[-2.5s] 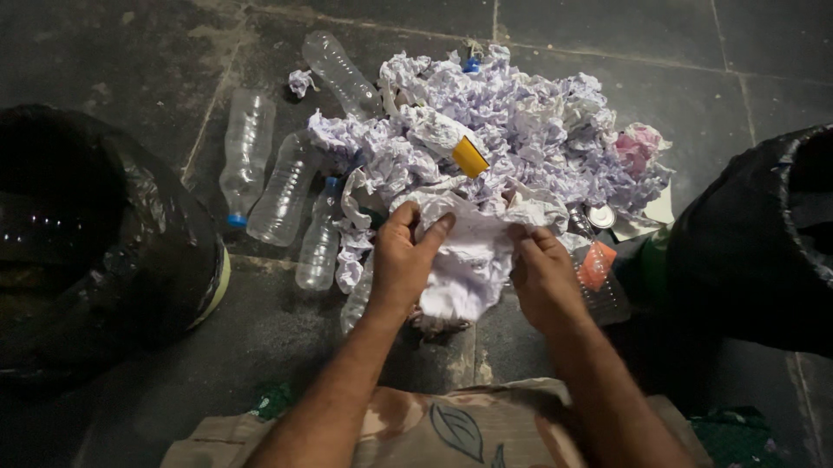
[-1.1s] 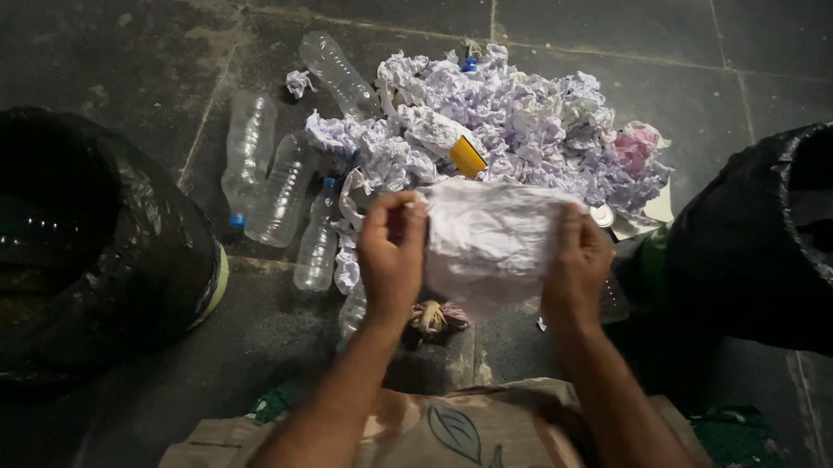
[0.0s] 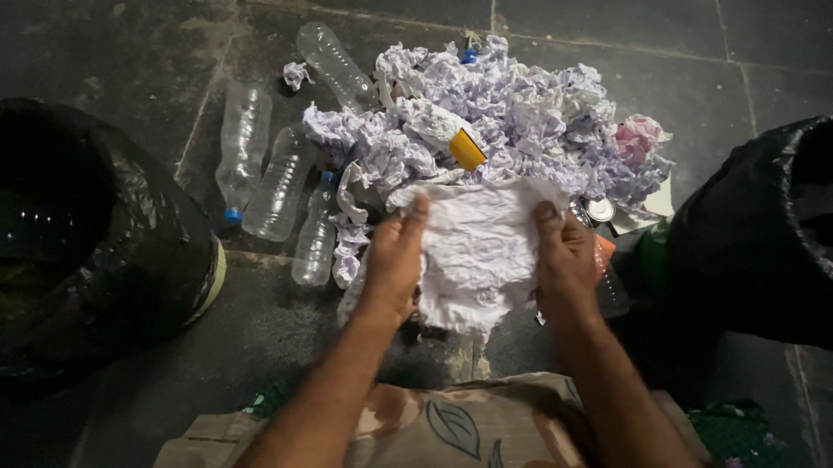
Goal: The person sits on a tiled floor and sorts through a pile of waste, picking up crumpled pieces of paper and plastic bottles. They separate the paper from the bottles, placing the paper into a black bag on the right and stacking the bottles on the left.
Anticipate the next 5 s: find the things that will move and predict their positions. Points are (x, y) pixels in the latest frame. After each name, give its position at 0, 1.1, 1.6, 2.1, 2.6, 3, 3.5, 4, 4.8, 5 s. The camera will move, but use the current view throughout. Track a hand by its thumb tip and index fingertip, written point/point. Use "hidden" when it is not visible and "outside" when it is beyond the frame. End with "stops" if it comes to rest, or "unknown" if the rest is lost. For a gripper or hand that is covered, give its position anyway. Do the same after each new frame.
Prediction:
large crumpled white paper sheet: (478, 256) (482, 207) (452, 265) (521, 241) (449, 238) (526, 254) (487, 256) hidden hidden hidden
left hand: (422, 199)/(413, 249) (422, 206)/(426, 196) (420, 244)/(430, 233) (522, 269)/(513, 243) (462, 249)/(473, 235) (522, 269)/(540, 262) (469, 252)/(486, 250) (541, 303)/(543, 252) (338, 165)/(343, 144) (316, 157)/(323, 136)
right hand: (550, 207)/(528, 224) (532, 218)/(525, 202) (492, 253)/(479, 249) (506, 241)/(516, 210) (455, 277)/(437, 239) (530, 243)/(524, 241) (475, 258)/(476, 237) outside/(796, 251) (410, 275)/(404, 246) (366, 279)/(365, 231)

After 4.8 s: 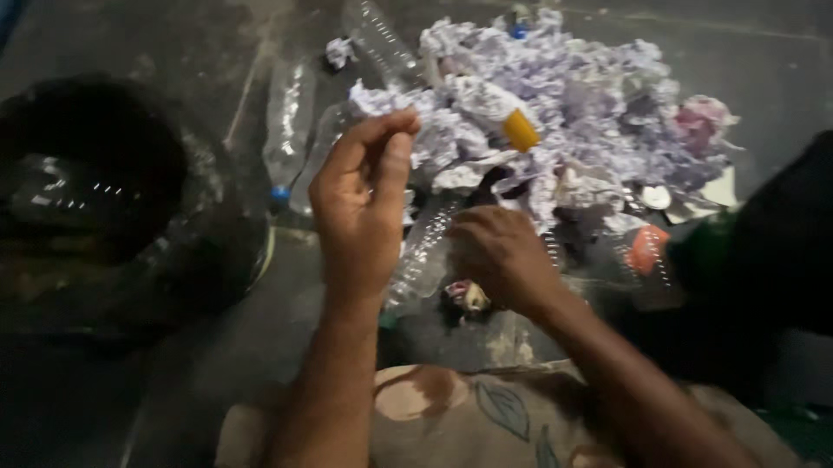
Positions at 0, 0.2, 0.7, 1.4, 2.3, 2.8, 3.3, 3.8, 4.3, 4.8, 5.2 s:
crumpled pale lilac paper: hidden hidden hidden (563, 261) (580, 234) (540, 234) (525, 246) (539, 246) (517, 241) (536, 240) (538, 257)
ragged crumpled white paper: (531, 199) (531, 199) (531, 199) (531, 199) (525, 223) hidden hidden hidden hidden hidden hidden
curled white paper strip: hidden hidden hidden (392, 172) (438, 191) (481, 209) stops
left hand: (400, 143)/(406, 120) (379, 133)/(388, 110) (350, 120)/(362, 106) (417, 207)/(402, 193) (496, 247)/(489, 231) (529, 250)/(518, 215) (519, 236)/(513, 223) (534, 257)/(528, 246) (508, 242)/(508, 220) (525, 252)/(527, 244) (525, 235)/(513, 185)
right hand: (453, 260)/(448, 231) (402, 262)/(404, 214) (347, 206)/(349, 174) (555, 281)/(558, 251) (597, 221)/(592, 215) (573, 226)/(567, 215) (546, 243)/(546, 220) (559, 243)/(568, 219) (546, 241)/(541, 245) (572, 229)/(566, 226) (565, 233)/(560, 220)

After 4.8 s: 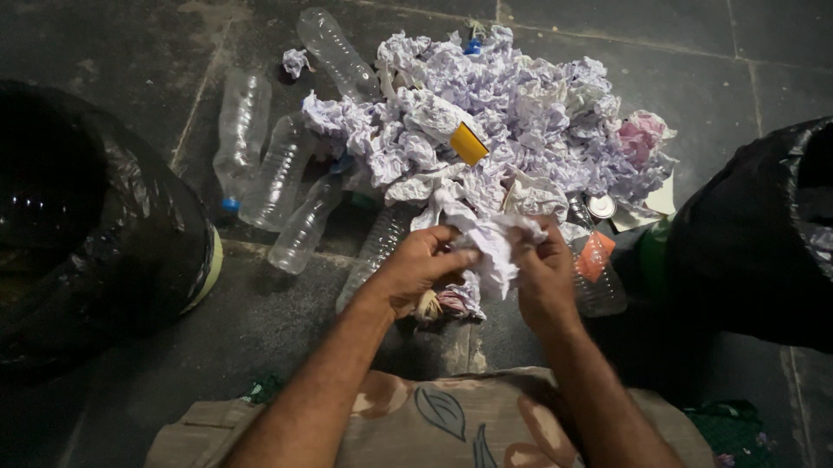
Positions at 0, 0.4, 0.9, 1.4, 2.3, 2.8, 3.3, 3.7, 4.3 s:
crumpled pale lilac paper: (487, 244) (490, 261) (481, 263) (473, 258) (464, 230) (477, 230) (488, 236) (479, 221) (504, 257)
left hand: (471, 256)/(474, 248) (467, 240)/(453, 192) (469, 235)/(467, 236) (451, 211)/(451, 222) (457, 221)/(454, 220) (468, 236)/(466, 223) (466, 230)/(468, 222) (461, 238)/(477, 222) (493, 279)/(511, 245)
right hand: (517, 233)/(512, 230) (510, 237)/(506, 225) (509, 234)/(507, 231) (519, 229)/(508, 239) (497, 244)/(492, 236) (514, 237)/(515, 212) (539, 231)/(538, 220) (473, 265)/(477, 249) (500, 251)/(500, 233)

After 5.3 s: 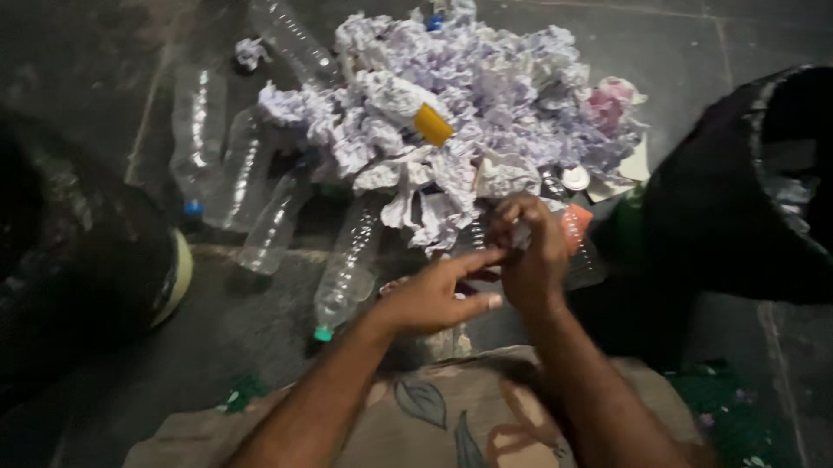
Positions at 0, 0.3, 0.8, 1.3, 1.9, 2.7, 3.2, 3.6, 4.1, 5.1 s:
small crumpled white paper scrap: (442, 295) (442, 295) (442, 295) (445, 270) (450, 240) (430, 225) (436, 250) (433, 224) (453, 236) (440, 227)
left hand: (493, 305)/(506, 257) (492, 309)/(510, 270) (442, 227)/(451, 216) (424, 217)/(435, 211) (439, 237)/(446, 221) (418, 223)/(404, 216) (432, 252)/(438, 224) (445, 243)/(435, 216) (466, 274)/(453, 234) (443, 245)/(454, 231)
right hand: (535, 215)/(514, 229) (718, 198)/(686, 207) (738, 184)/(702, 191) (438, 288)/(439, 279) (462, 232)/(460, 235) (455, 237)/(462, 235) (461, 226)/(457, 233) (444, 240)/(443, 229) (456, 236)/(461, 229) (457, 239)/(440, 227)

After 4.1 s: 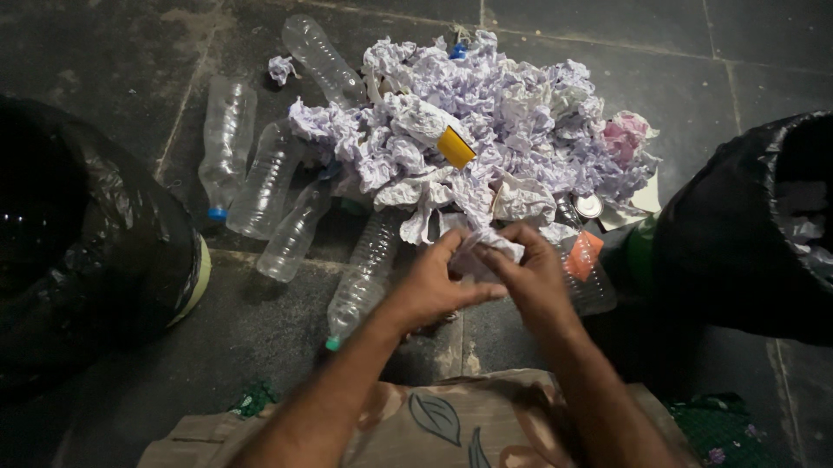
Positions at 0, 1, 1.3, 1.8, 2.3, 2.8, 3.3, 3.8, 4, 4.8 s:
small crumpled white paper scrap: (484, 251) (472, 241) (467, 241) (459, 242) hidden hidden hidden hidden hidden hidden
ragged crumpled white paper: (458, 228) (458, 228) (458, 228) (458, 228) (458, 228) (458, 228) (458, 228) (447, 244) (437, 241) (479, 251)
left hand: (493, 289)/(481, 249) (473, 259)/(483, 246) (485, 272)/(488, 274) (455, 255)/(466, 259) (478, 274)/(475, 266) (470, 264)/(469, 256) (437, 237)/(450, 230) (405, 207)/(415, 202) (404, 206)/(414, 201) (466, 252)/(463, 242)
right hand: (485, 251)/(490, 245) (485, 254)/(469, 242) (497, 261)/(487, 269) (466, 272)/(458, 229) (537, 288)/(539, 282) (533, 273)/(538, 272) outside (462, 256)/(451, 229) (451, 254)/(441, 230) (518, 258)/(516, 230)

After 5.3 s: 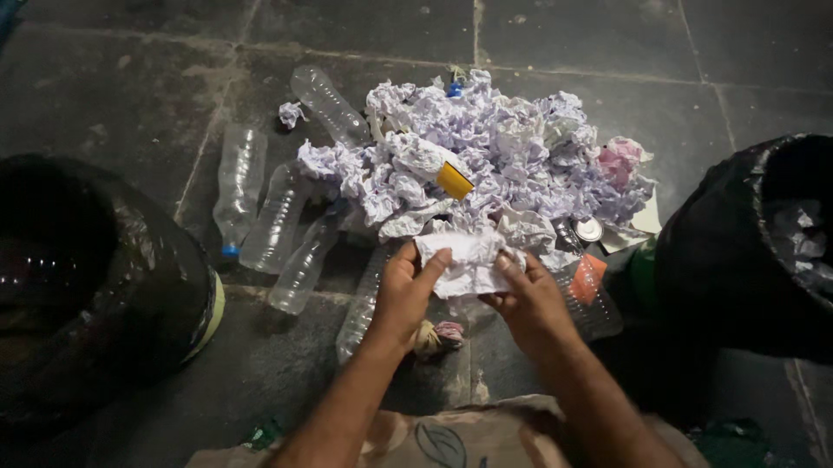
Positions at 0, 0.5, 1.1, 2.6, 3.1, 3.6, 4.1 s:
ragged crumpled white paper: (467, 263) (446, 240) (492, 245) (463, 273) (451, 271) (498, 282) hidden
left hand: (447, 254)/(449, 244) (424, 243)/(427, 233) (463, 276)/(461, 250) (447, 263)/(441, 253) (429, 261)/(433, 247) (476, 284)/(500, 283) (447, 275)/(455, 269)
right hand: (501, 262)/(495, 257) (493, 262)/(485, 247) (516, 252)/(502, 243) (489, 265)/(479, 259) (474, 283)/(471, 241) (503, 275)/(493, 270) (448, 299)/(443, 256)

